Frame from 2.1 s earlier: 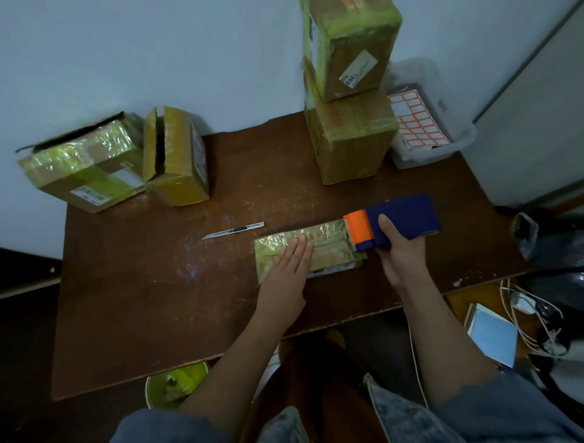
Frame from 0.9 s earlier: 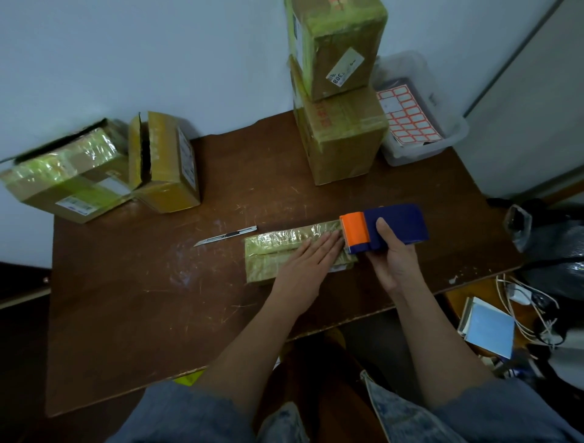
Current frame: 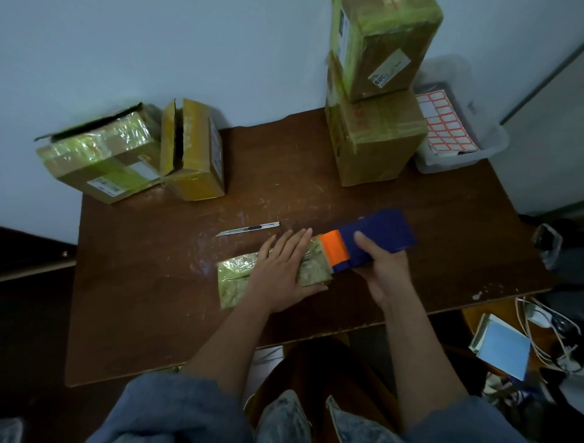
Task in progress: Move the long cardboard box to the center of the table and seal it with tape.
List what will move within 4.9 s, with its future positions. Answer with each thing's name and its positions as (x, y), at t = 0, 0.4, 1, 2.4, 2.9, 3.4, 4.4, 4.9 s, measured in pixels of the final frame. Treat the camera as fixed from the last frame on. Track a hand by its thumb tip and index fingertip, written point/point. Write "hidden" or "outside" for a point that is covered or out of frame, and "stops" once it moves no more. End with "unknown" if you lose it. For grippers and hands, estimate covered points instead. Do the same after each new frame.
blue and orange tape dispenser: (369, 239) (396, 232) (395, 239) (398, 247) stops
left hand: (327, 283)/(309, 227) (328, 284)/(309, 228) (326, 281)/(330, 245) (330, 289)/(326, 237) (230, 255)/(214, 254) (216, 255)/(215, 257) (229, 257)/(221, 260) (261, 266)/(233, 271)
right hand: (357, 235)/(372, 220) (381, 228)/(403, 216) (383, 230)/(407, 225) (352, 238)/(348, 245) (329, 245)/(326, 254) (331, 250)/(340, 241) (312, 249)/(337, 234) (277, 265)/(329, 232)

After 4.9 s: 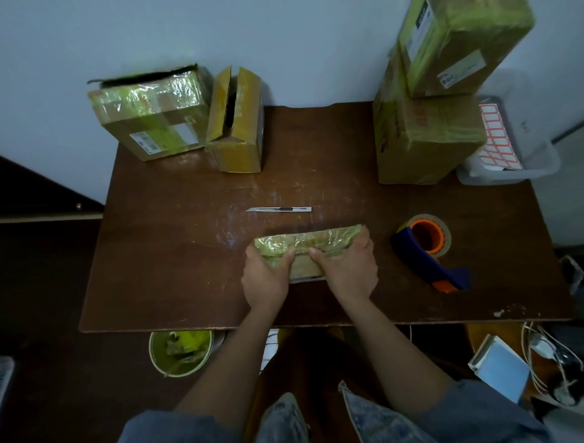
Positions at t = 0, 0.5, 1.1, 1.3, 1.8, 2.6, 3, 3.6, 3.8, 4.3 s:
long taped cardboard box: (308, 252) (309, 254) (309, 249) (310, 251) (342, 214) (348, 211) stops
blue and orange tape dispenser: (428, 252) (428, 252) (428, 252) (428, 252) (428, 252) (427, 246) (430, 242) (422, 242) (423, 242) (408, 244)
silver utility knife: (279, 209) (279, 209) (279, 209) (279, 209) (278, 206) (285, 227) stops
left hand: (292, 247)/(261, 247) (262, 245)/(266, 260) (263, 239)/(266, 241) (264, 236)/(273, 260) (324, 210)/(296, 196) (339, 245)/(332, 249) (336, 231)/(318, 220) (397, 252)/(401, 251) (391, 251)/(397, 251) (369, 251)/(375, 254)
right hand: (309, 248)/(364, 225) (350, 241)/(362, 227) (355, 235)/(354, 229) (355, 238)/(372, 205) (366, 255)/(367, 250) (411, 252)/(427, 247) (445, 219)/(435, 231) (445, 224)/(428, 231) (442, 224)/(431, 231) (431, 229)/(418, 228)

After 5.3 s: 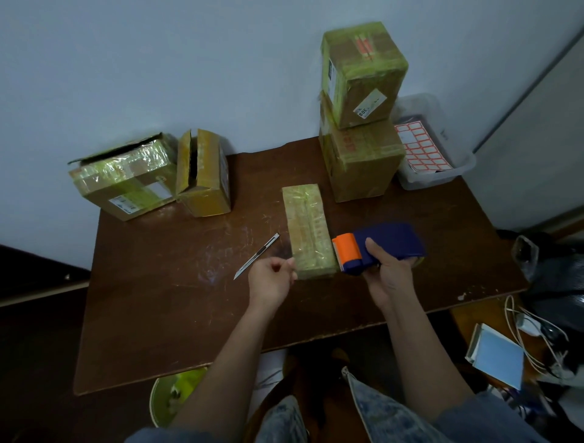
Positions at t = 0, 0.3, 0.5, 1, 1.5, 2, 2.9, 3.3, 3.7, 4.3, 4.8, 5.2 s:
blue and orange tape dispenser: (379, 248) (384, 246) (382, 246) (378, 250) (381, 255) (378, 257) (378, 259) (381, 258) (411, 252) (425, 237) (387, 254) (387, 255)
left hand: (290, 257)/(297, 272) (288, 257)/(294, 274) (288, 260)/(293, 278) (285, 262)/(289, 278) (287, 262)/(292, 275) (287, 265)/(292, 276) (334, 264)/(328, 237) (331, 266)/(327, 237) (332, 265)/(337, 239) (330, 263)/(334, 237) (299, 251)/(303, 230) (293, 254)/(289, 257)
right hand: (363, 246)/(401, 237) (367, 247)/(409, 233) (361, 249)/(406, 229) (358, 255)/(397, 235) (361, 258)/(400, 240) (360, 260)/(396, 242) (365, 258)/(394, 245) (370, 255)/(396, 241) (392, 249)/(435, 241) (402, 262)/(421, 232) (371, 250)/(372, 234) (357, 248)/(357, 256)

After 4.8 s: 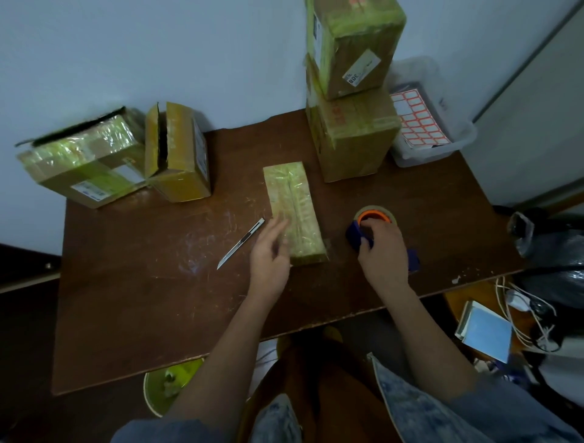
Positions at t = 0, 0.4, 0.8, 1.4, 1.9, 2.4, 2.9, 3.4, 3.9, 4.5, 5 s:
left hand: (285, 240)/(288, 216) (278, 242)/(274, 245) (283, 243)/(280, 245) (285, 244)/(283, 245) (295, 266)/(286, 239) (292, 265)/(286, 242) (275, 274)/(276, 224) (273, 229)/(271, 218) (267, 232)/(273, 218) (281, 234)/(276, 218) (282, 238)/(276, 221)
right hand: (362, 236)/(364, 218) (347, 233)/(347, 242) (333, 246)/(335, 244) (325, 243)/(331, 240) (304, 260)/(308, 237) (308, 267)/(309, 243) (323, 273)/(318, 231) (317, 228)/(321, 212) (317, 233)/(317, 218) (297, 244)/(316, 216) (293, 246)/(307, 224)

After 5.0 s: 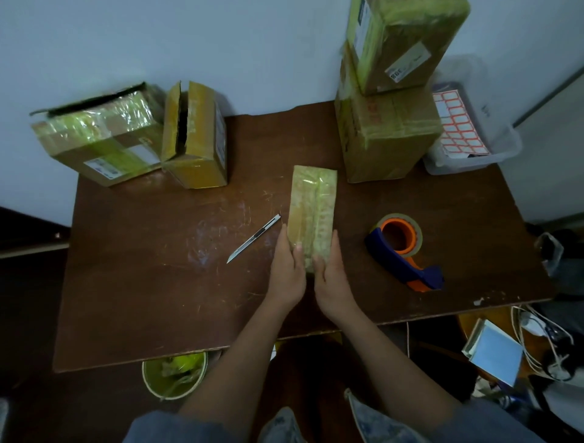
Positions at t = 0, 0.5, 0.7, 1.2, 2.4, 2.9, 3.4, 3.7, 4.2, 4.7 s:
long taped cardboard box: (311, 217) (313, 242) (307, 256) (308, 273) (303, 256) (316, 219) stops
blue and orange tape dispenser: (401, 251) (401, 251) (401, 251) (401, 251) (401, 251) (401, 251) (401, 251) (401, 248) (402, 242) (380, 242)
left hand: (300, 240)/(294, 220) (282, 256)/(289, 229) (277, 260)/(288, 252) (302, 263)/(301, 244) (276, 243)/(258, 246) (314, 260)/(308, 238) (301, 254)/(303, 260) (305, 244)/(304, 238) (294, 249)/(289, 230) (346, 270)/(355, 258)
right hand: (311, 250)/(327, 227) (323, 274)/(331, 240) (346, 236)/(368, 214) (334, 235)/(338, 211) (335, 260)/(339, 235) (333, 250)/(339, 243) (351, 251)/(357, 237) (383, 261)/(392, 247) (384, 242)/(392, 251) (400, 226)/(392, 232)

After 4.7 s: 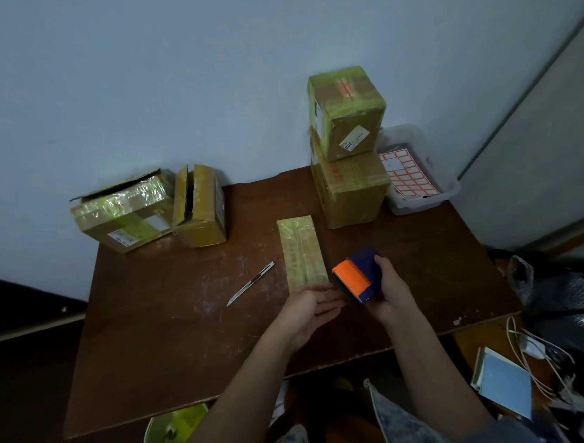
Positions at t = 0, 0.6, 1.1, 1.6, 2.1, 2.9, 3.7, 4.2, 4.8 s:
blue and orange tape dispenser: (360, 275) (359, 280) (361, 277) (367, 283) (374, 282) (410, 282) (403, 278) (391, 279) (386, 282)
left hand: (329, 299)/(336, 288) (327, 292)/(333, 292) (324, 289)/(328, 290) (323, 298)/(325, 295) (291, 297)/(297, 306) (282, 297)/(285, 311) (278, 298)/(281, 310) (282, 299)/(285, 308) (288, 298)/(281, 286)
right hand: (369, 257)/(365, 264) (365, 262)/(362, 271) (349, 265)/(356, 265) (367, 266)/(368, 264) (356, 282)/(396, 268) (383, 281)/(436, 272) (379, 283)/(424, 265) (366, 286)/(409, 267) (362, 286)/(407, 270)

